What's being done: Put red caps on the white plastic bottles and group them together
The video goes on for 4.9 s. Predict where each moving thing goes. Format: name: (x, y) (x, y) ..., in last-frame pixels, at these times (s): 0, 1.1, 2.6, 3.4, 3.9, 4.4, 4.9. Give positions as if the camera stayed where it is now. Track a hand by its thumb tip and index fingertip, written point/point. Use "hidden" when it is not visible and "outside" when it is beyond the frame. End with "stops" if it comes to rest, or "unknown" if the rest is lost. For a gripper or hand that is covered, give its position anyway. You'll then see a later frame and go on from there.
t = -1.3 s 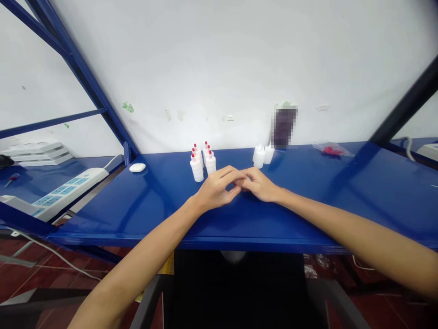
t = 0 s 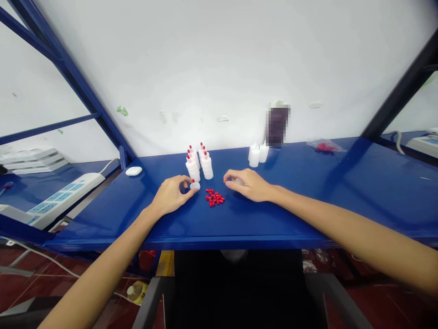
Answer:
left hand: (198, 189)/(192, 185) (207, 189)/(209, 188) (185, 172)/(183, 176) (196, 178)/(192, 176) (197, 179)/(193, 176) (211, 183)/(210, 179) (208, 182)/(211, 178)
right hand: (226, 184)/(226, 186) (216, 185)/(222, 187) (217, 175)/(223, 180) (218, 191)/(212, 193) (219, 190)/(218, 191) (212, 174)/(213, 177) (213, 175)/(213, 179)

